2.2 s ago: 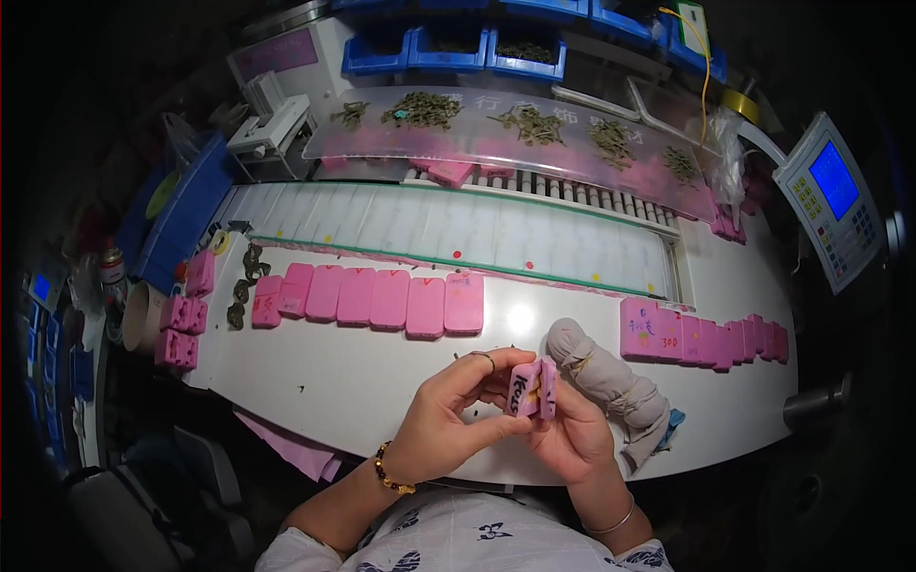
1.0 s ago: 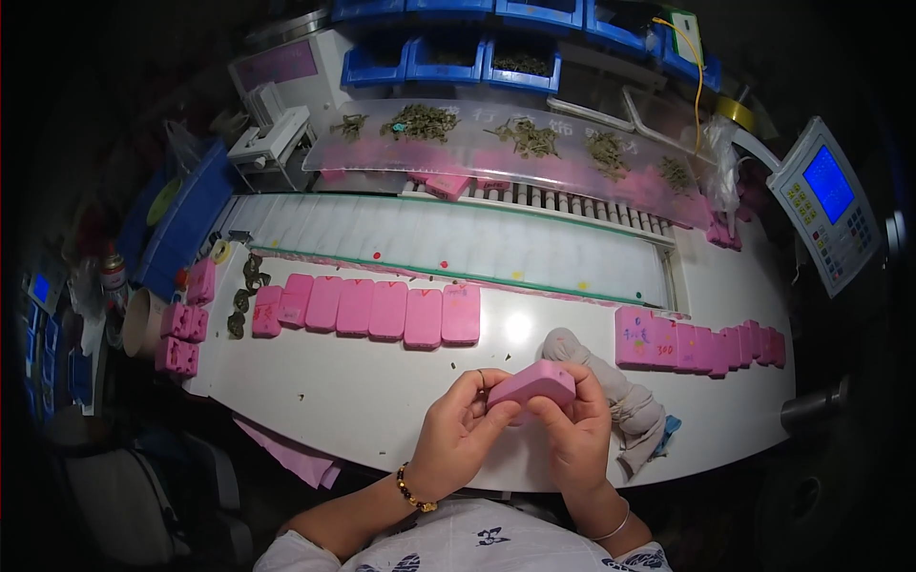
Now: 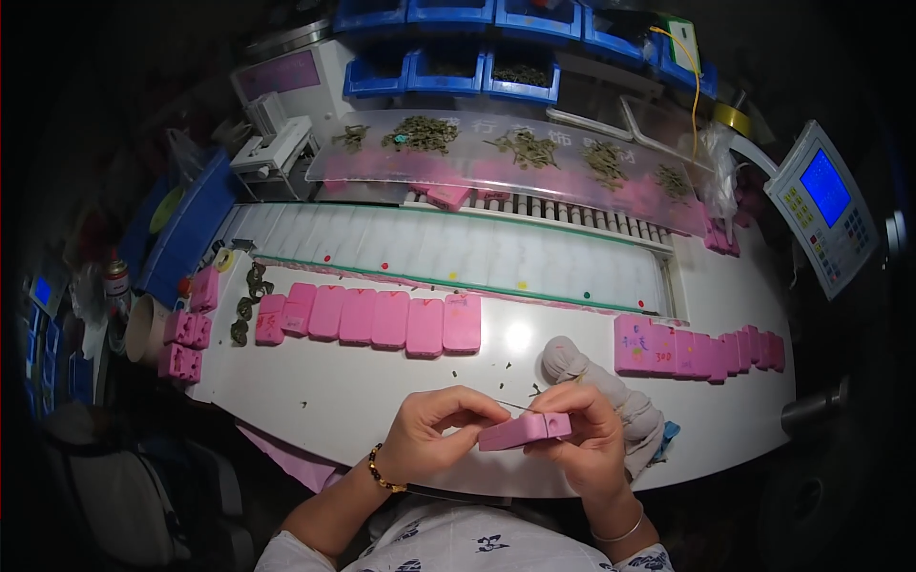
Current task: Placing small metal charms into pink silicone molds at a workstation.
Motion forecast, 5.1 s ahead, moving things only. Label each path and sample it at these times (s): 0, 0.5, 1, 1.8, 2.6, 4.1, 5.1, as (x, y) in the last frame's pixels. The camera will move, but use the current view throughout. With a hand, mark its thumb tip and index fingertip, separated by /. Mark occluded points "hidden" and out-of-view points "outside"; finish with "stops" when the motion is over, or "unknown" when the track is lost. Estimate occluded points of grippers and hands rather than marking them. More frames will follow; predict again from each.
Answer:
pink silicone mold with black writing: (525, 430) (525, 421) (532, 468) (321, 218) (273, 217) stops
pink silicone mold: (461, 323) (461, 323) (461, 323) (461, 323) (461, 323) (516, 404) (486, 424)
pink silicone mold: (448, 194) (448, 194) (448, 194) (448, 194) (450, 172) hidden hidden
thin black rubber band: (535, 416) (553, 421) (558, 460) hidden hidden hidden hidden
left hand: (477, 430)/(501, 412) (459, 410)/(455, 393) (504, 504)/(514, 458) (413, 229)/(400, 193) (487, 193)/(471, 158) (505, 433)/(505, 370) (482, 369)/(495, 386)
right hand: (526, 451)/(545, 413) (524, 442)/(546, 410) (535, 475)/(538, 446) (547, 407)/(559, 359) (551, 410)/(556, 368) (538, 428)/(547, 365) (495, 423)/(500, 404)

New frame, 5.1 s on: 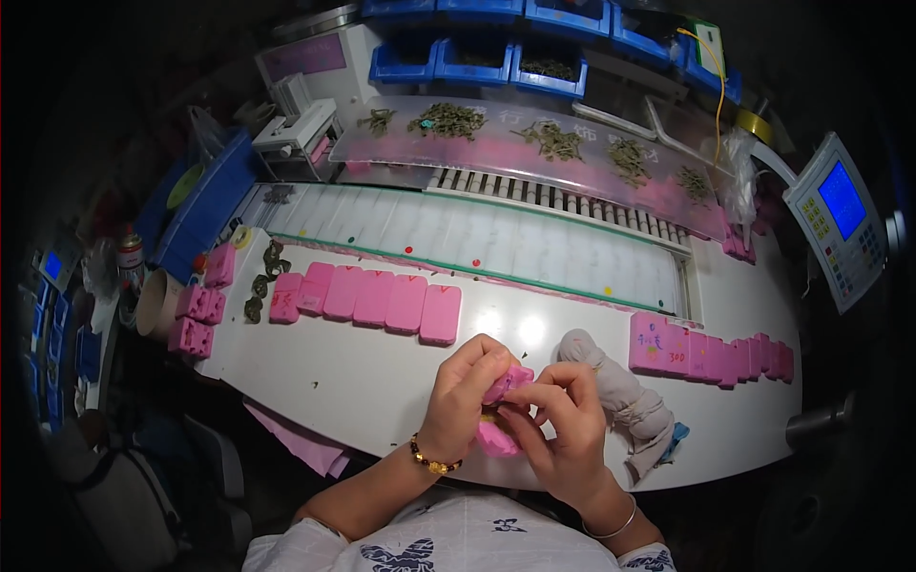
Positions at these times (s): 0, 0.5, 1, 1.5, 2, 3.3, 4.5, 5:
pink silicone mold: (501, 410) (494, 405) (493, 394) (521, 428) (518, 422) (505, 429) (641, 306) (586, 373)
dark green charm sprig: (499, 405) (496, 403) (500, 401) (543, 381) (541, 380) (552, 376) hidden hidden
left hand: (498, 356)/(509, 374) (481, 345)/(494, 331) (475, 338)/(484, 332) (540, 393)/(536, 374) (526, 387)/(524, 381) (530, 399)/(522, 360) (665, 260)/(654, 265) (566, 330)/(595, 359)
right hand: (508, 411)/(514, 392) (504, 421)/(510, 414) (523, 417)/(529, 410) (559, 376)/(561, 365) (559, 381)/(565, 367) (573, 362)/(575, 372) (620, 375)/(647, 356) (580, 401)/(584, 373)

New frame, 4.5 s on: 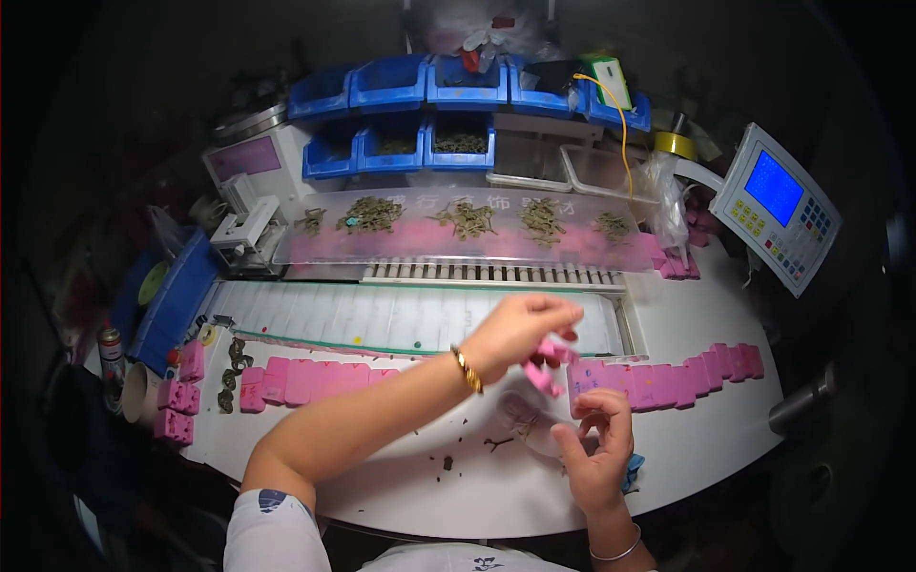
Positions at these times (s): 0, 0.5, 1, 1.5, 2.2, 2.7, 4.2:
pink silicone mold: (548, 365) (487, 438) (423, 439) (448, 444) (412, 436) (442, 443) (259, 305)
pink silicone mold: (377, 395) (377, 395) (377, 395) (377, 395) (377, 395) (377, 395) (411, 416)
grey cloth powder pouch: (551, 433) (551, 433) (541, 432) (495, 452) (544, 436) (528, 476) (528, 476)
left hand: (580, 311)/(576, 315) (488, 396)/(529, 415) (417, 379)/(468, 398) (429, 375)/(479, 383) (387, 393)/(420, 386) (458, 430)/(456, 414) (397, 404)/(428, 398)
right hand: (552, 426)/(576, 404) (519, 455)/(513, 431) (532, 446)/(507, 412) (500, 467)/(454, 438) (572, 450)/(530, 415) (473, 455)/(476, 416) (419, 448)/(414, 374)

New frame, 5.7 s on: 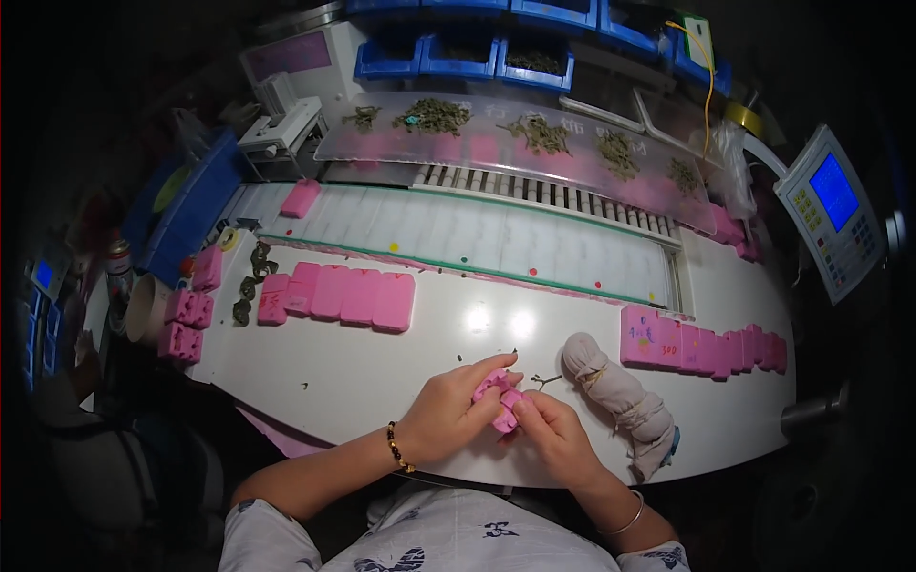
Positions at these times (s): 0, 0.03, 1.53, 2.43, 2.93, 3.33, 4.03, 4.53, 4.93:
pink silicone mold: (499, 400) (499, 400) (468, 365) (491, 412) (502, 418) (487, 415) (456, 410) (487, 383) (506, 412)
grey cloth powder pouch: (623, 400) (623, 400) (623, 400) (623, 400) (623, 400) (623, 400) (623, 400) (633, 332) (569, 380)
dark green charm sprig: hidden hidden (527, 356) (510, 355) (516, 360) (537, 339) hidden hidden hidden
left hand: (499, 396)/(512, 355) (498, 391)/(509, 352) (461, 295)/(477, 327) (506, 364)/(502, 359) (515, 371)/(510, 364) (511, 370)/(510, 356) (487, 352)/(502, 351) (465, 314)/(515, 327) (480, 309)/(525, 315)
right hand: (519, 405)/(499, 413) (520, 405)/(500, 414) (543, 358)/(553, 350) (539, 361)/(542, 350) (571, 348)/(571, 345) (556, 329)/(565, 334) (612, 336)/(610, 278) (614, 374)/(596, 316) (564, 408)/(526, 361)

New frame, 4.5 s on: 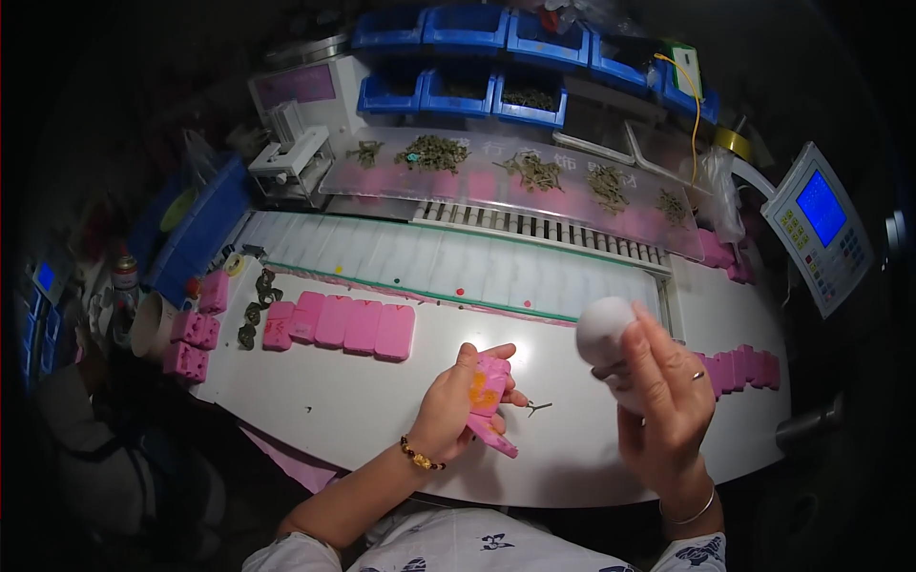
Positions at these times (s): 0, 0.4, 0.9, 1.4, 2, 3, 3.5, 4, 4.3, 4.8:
pink silicone mold: (488, 405) (507, 432) (469, 363) (540, 389) (435, 266) (270, 226) stops
pink silicone mold: (395, 332) (395, 332) (395, 332) (395, 332) (395, 332) (395, 332) (445, 496) (456, 432) stops
grey cloth powder pouch: (624, 357) (564, 403) (595, 413) (609, 424) stops
left hand: (467, 342)/(514, 355) (482, 337)/(524, 343) (457, 320)/(484, 336) (529, 397)/(526, 372) (449, 286)/(429, 267) (433, 401)/(416, 351) (460, 513)/(452, 481) (462, 452)/(466, 408) (466, 460)/(460, 403) (455, 430)/(454, 403)
right hand: (608, 397)/(589, 344) (560, 430)/(524, 386) (585, 433)/(573, 378) (543, 403)/(554, 382) (521, 382)/(527, 354) (477, 464)/(474, 439) (493, 467)/(495, 463) (472, 423)/(467, 442) (471, 427)/(471, 446) (476, 422)/(459, 436)

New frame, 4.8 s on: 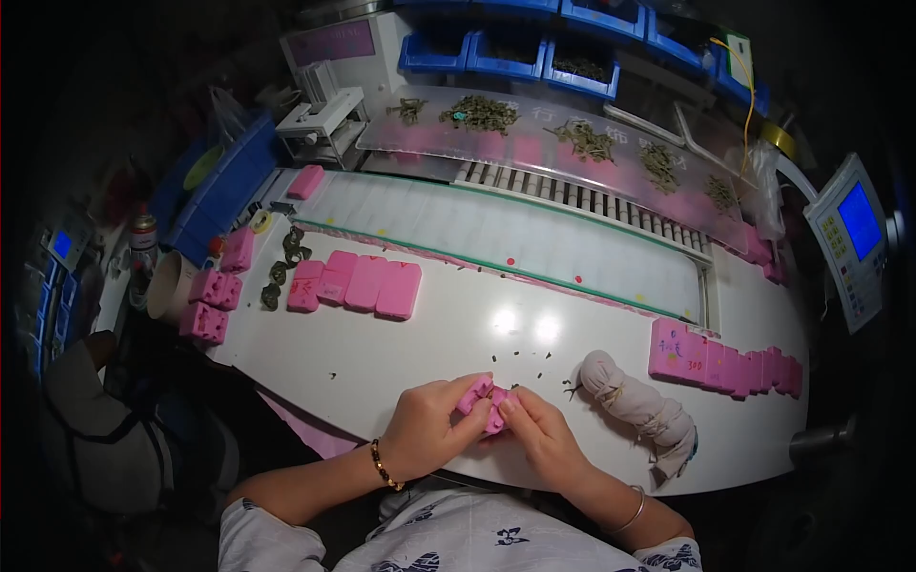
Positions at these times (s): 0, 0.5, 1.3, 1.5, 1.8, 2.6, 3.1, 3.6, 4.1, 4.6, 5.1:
pink silicone mold: (485, 406) (480, 399) (473, 394) (497, 403) (510, 411) (520, 429) (527, 433) (655, 233) (570, 355) (554, 385) (531, 333)
grey cloth powder pouch: (640, 409) (640, 409) (640, 409) (640, 409) (640, 409) (640, 409) (640, 409) (640, 409) (634, 389) (648, 363) (634, 387)
dark green charm sprig: hidden hidden (475, 354) (493, 372) (504, 385) (539, 355) (552, 365) (653, 86) hidden hidden hidden
left hand: (484, 407)/(484, 378) (476, 395)/(478, 376) (445, 298)/(495, 346) (484, 316)/(513, 362) (501, 327)/(522, 364) (535, 368)/(533, 364) (549, 379)/(545, 377) (678, 184)/(659, 180) (558, 284)/(584, 311) (543, 306)/(581, 316) (510, 275)/(533, 290)
right hand: (506, 400)/(487, 413) (499, 397)/(483, 411) (494, 438)/(475, 446) (521, 393)/(536, 385) (517, 386)/(534, 360) (566, 364)/(571, 351) (610, 350)/(614, 346) (621, 384)/(635, 358) (632, 403)/(618, 356) (618, 407)/(590, 368) (620, 407)/(609, 361)

